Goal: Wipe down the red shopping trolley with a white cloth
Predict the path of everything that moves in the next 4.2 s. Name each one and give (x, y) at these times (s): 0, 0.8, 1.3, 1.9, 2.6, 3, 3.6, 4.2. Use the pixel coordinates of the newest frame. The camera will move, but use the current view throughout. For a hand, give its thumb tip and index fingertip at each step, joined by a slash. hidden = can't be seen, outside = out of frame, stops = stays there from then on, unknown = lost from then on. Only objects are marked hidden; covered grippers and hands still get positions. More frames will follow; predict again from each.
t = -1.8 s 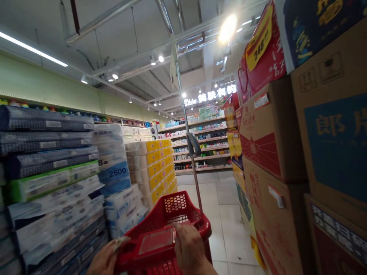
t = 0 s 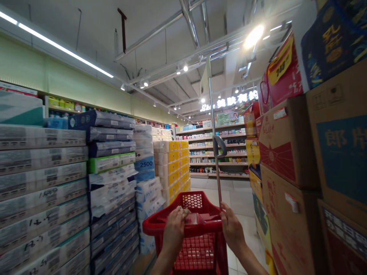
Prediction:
red shopping trolley: (189, 229) (187, 241) (189, 245) (189, 242) (191, 242) (191, 241) (189, 241) (186, 242)
white cloth: (183, 212) (185, 217) (171, 218) (159, 217) (189, 221) (169, 219) (195, 221) (207, 223)
left hand: (188, 218)/(193, 211) (182, 224)/(188, 217) (174, 225)/(179, 218) (161, 223)/(166, 215) (183, 226)/(188, 218) (167, 221)/(172, 216) (190, 225)/(196, 218) (201, 227)/(206, 220)
right hand: (223, 213)/(220, 203) (214, 215)/(213, 203) (216, 217)/(215, 205) (211, 220)/(208, 208) (214, 221)/(211, 209) (215, 222)/(213, 209) (215, 221)/(213, 207) (215, 220)/(214, 206)

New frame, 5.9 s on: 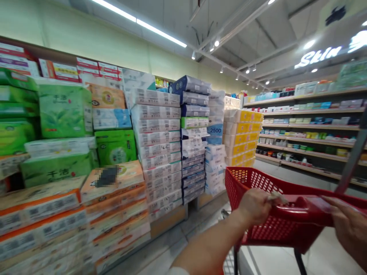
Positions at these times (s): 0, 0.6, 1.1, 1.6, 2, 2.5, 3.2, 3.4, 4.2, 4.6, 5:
red shopping trolley: (281, 210) (280, 211) (279, 213) (273, 214) stops
white cloth: (275, 199) (277, 202) (276, 206) (243, 200) (223, 192) (228, 196) (218, 189) (214, 186) (233, 215) (251, 228) (257, 231)
left hand: (274, 204)/(276, 202) (280, 205)/(289, 203) (270, 208)/(280, 205) (234, 200)/(240, 196) (219, 195)/(225, 192) (219, 199)/(225, 194) unknown
right hand: (332, 211)/(318, 197) (341, 217)/(332, 213) (334, 218)/(328, 218) (322, 218)/(320, 212) (328, 220)/(324, 215) (335, 223)/(329, 216) unknown

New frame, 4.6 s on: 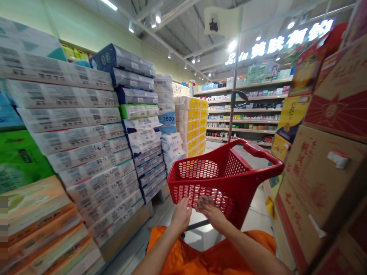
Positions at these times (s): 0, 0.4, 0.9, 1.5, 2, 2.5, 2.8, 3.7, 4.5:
white cloth: (205, 201) (209, 201) (209, 198) (225, 187) (233, 183) (276, 162) (253, 188) (211, 180) (176, 190)
left hand: (189, 208)/(189, 198) (196, 207)/(196, 196) (206, 199)/(205, 196) (214, 205)/(219, 197) (212, 205)/(215, 196) (221, 202)/(225, 193) (214, 200)/(218, 190) (194, 201)/(196, 188) (164, 215)/(166, 199)
right hand: (203, 209)/(195, 205) (209, 210)/(200, 204) (214, 201)/(209, 191) (231, 192)/(224, 181) (241, 194)/(233, 184) (277, 177)/(272, 165) (262, 191)/(248, 179) (214, 192)/(208, 185) (179, 200)/(173, 195)

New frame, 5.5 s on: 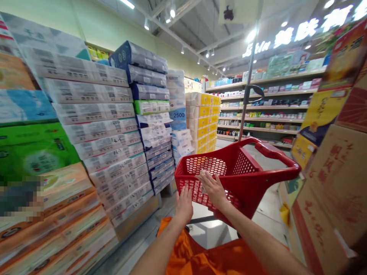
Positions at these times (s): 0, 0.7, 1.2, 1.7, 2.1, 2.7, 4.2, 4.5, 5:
white cloth: (204, 177) (223, 192) (245, 178) (284, 171) (260, 173) (209, 195) (207, 179) (216, 182) (232, 183)
left hand: (189, 203)/(191, 189) (209, 201)/(212, 188) (222, 199)/(226, 186) (229, 199)/(236, 184) (217, 194)/(225, 181) (186, 202)/(189, 189) (192, 198)/(195, 184) (200, 199)/(203, 185) (210, 198)/(214, 185)
right hand: (205, 192)/(198, 184) (224, 199)/(218, 192) (247, 191)/(240, 181) (291, 186)/(278, 172) (271, 188)/(257, 175) (204, 197)/(199, 193) (207, 191)/(202, 184) (217, 194)/(211, 188) (233, 193)/(226, 185)

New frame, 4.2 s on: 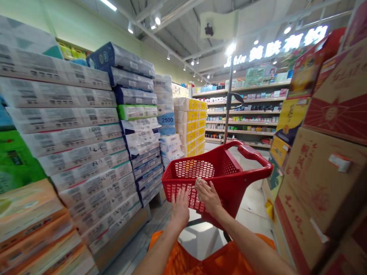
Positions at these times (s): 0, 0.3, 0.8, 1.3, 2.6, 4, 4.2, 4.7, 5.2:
red shopping trolley: (209, 182) (209, 182) (209, 182) (209, 182) (211, 192) (213, 180) (213, 179) (210, 191) (202, 191)
white cloth: (200, 185) (208, 186) (224, 186) hidden (216, 187) hidden hidden (194, 201) (203, 207)
left hand: (185, 206)/(187, 191) (193, 207)/(196, 191) (204, 204)/(206, 190) (203, 197)/(201, 179) (215, 188)/(217, 184) unknown
right hand: (200, 197)/(194, 190) (210, 199)/(204, 193) (226, 196)/(218, 189) unknown

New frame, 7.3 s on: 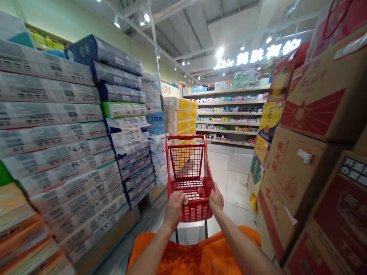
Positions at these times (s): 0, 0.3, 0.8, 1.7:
left hand: (180, 202)/(186, 195) (179, 201)/(185, 194) (180, 199)/(182, 188) (169, 208)/(172, 192)
right hand: (214, 189)/(213, 180) (213, 188)/(212, 180) (199, 191)/(197, 181) (196, 200)/(189, 193)

